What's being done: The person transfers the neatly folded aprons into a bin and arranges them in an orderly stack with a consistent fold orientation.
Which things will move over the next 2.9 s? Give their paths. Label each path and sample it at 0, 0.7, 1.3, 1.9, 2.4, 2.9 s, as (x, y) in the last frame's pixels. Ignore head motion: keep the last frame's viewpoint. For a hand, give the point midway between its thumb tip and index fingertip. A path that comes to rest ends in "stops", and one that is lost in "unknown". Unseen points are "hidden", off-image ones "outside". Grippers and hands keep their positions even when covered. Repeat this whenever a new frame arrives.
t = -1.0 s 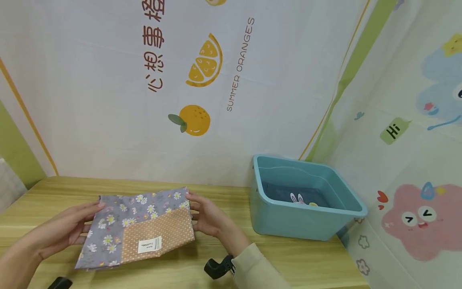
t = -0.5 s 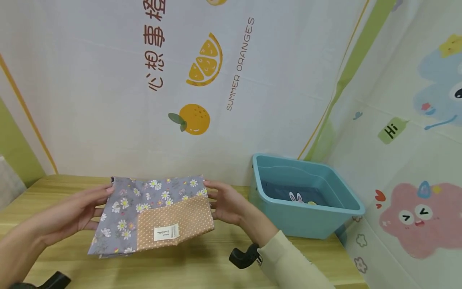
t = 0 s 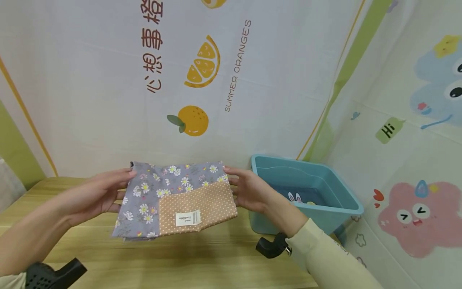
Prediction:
folded purple floral apron: (175, 200) (235, 180) (280, 175) (302, 174) (309, 176) (305, 181)
right hand: (220, 168) (274, 153) (312, 152) (331, 152) (335, 156) (325, 162)

